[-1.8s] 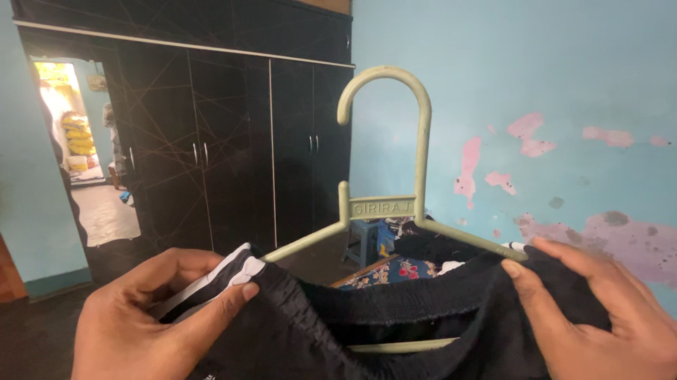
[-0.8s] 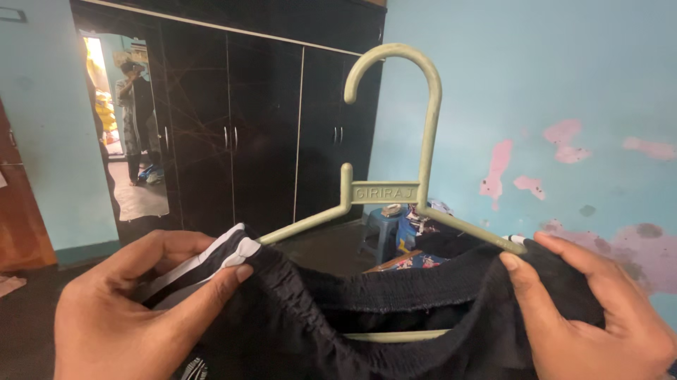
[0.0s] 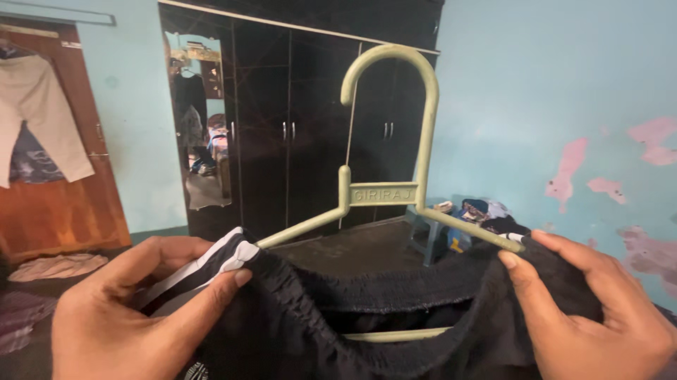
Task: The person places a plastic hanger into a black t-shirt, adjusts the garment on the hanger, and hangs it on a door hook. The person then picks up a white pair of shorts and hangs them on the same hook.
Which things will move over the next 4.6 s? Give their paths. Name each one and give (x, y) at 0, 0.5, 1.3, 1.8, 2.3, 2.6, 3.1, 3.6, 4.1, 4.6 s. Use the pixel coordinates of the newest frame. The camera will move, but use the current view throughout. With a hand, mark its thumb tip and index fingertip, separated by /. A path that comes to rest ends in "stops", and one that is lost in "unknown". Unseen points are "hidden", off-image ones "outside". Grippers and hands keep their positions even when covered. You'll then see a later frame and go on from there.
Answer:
pale green plastic hanger: (383, 195) (318, 192) (283, 150) (232, 140) (175, 134) (160, 133) (166, 121) (160, 113) (124, 105) (93, 102)
black garment with white stripes: (370, 319) (314, 295) (279, 207) (227, 191) (166, 181) (152, 178) (161, 160) (159, 146) (123, 139) (90, 136)
left hand: (228, 277)/(213, 257) (178, 274)/(169, 240) (211, 210)/(197, 192) (158, 181)/(145, 170) (94, 171)/(73, 162) (84, 167)/(67, 160) (103, 150)/(90, 144) (106, 139)/(93, 135) (67, 130)/(54, 126) (33, 124)/(20, 120)
right hand: (513, 253)/(546, 237) (422, 233)/(445, 213) (347, 170)/(358, 162) (294, 164)/(302, 155) (241, 161)/(250, 153) (225, 158)/(232, 151) (222, 144)/(229, 138) (210, 130)/(216, 124) (176, 126)/(182, 120) (151, 124)/(157, 119)

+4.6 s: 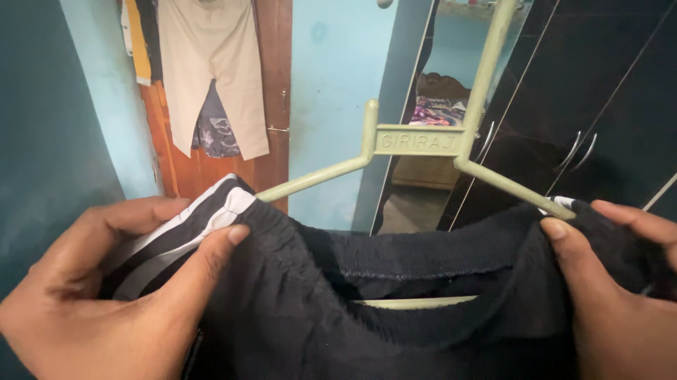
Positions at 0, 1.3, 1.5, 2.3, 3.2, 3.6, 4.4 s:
pale green plastic hanger: (418, 141) (320, 84) (310, 80) (235, 61) (232, 69) (246, 62) (263, 65)
black garment with white stripes: (386, 289) (313, 152) (302, 144) (231, 113) (223, 103) (240, 90) (255, 89)
left hand: (219, 227)/(182, 214) (232, 125)/(212, 117) (222, 119)/(205, 111) (179, 91)/(161, 80) (182, 80)/(171, 69) (204, 71)/(195, 63) (226, 73)/(217, 65)
right hand: (558, 232)/(595, 222) (395, 128)/(411, 122) (384, 124)/(398, 116) (304, 93)/(311, 85) (274, 92)/(279, 84) (283, 83)/(289, 76) (295, 81)/(301, 76)

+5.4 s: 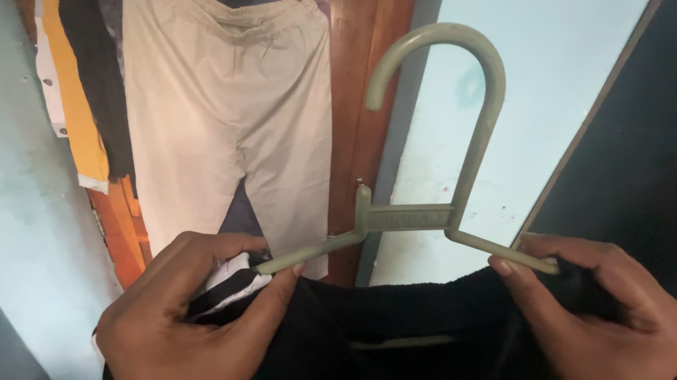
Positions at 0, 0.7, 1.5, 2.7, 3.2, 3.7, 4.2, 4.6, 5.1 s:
pale green plastic hanger: (410, 217) (322, 210) (335, 152) (325, 125) (301, 113) (299, 113) (320, 114) (334, 110) (337, 96)
black garment with white stripes: (397, 327) (304, 315) (320, 220) (317, 168) (283, 157) (282, 154) (299, 147) (320, 142) (325, 134)
left hand: (286, 265)/(263, 246) (193, 259)/(167, 239) (249, 181)/(229, 164) (269, 140)/(255, 129) (239, 127)/(227, 114) (243, 126)/(230, 113) (272, 128)/(260, 115) (290, 126)/(280, 114) (301, 112)/(294, 102)
right hand: (507, 265)/(531, 257) (431, 256)/(451, 246) (401, 187)/(415, 179) (372, 149)/(381, 143) (350, 140)/(358, 135) (346, 142)/(353, 141) (342, 132)/(349, 122) (354, 123)/(359, 111) (359, 113)/(367, 97)

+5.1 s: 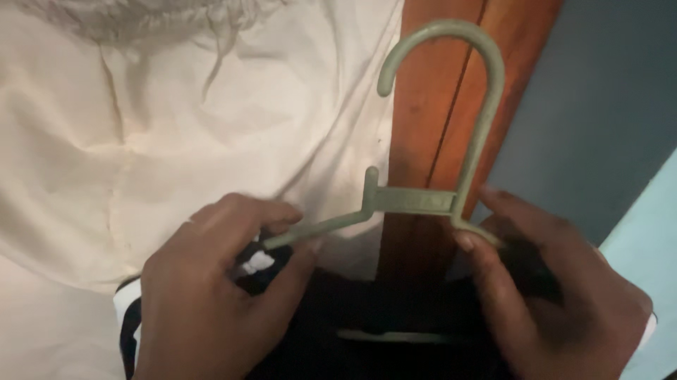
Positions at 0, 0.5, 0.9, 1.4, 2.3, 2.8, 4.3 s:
pale green plastic hanger: (416, 201) (387, 155) (393, 95) (347, 55) (331, 68) (306, 41) outside
black garment with white stripes: (386, 322) (353, 289) (320, 273) (272, 281) (267, 284) (261, 271) (289, 195)
left hand: (309, 245)/(289, 222) (290, 207)/(278, 169) (245, 152)/(230, 102) (247, 104)/(215, 86) (285, 95)/(310, 38) (301, 60)/outside outside
right hand: (472, 243)/(494, 199) (452, 209)/(479, 159) (466, 172)/(517, 114) (411, 109)/(432, 32) (359, 110)/outside (353, 82)/outside outside

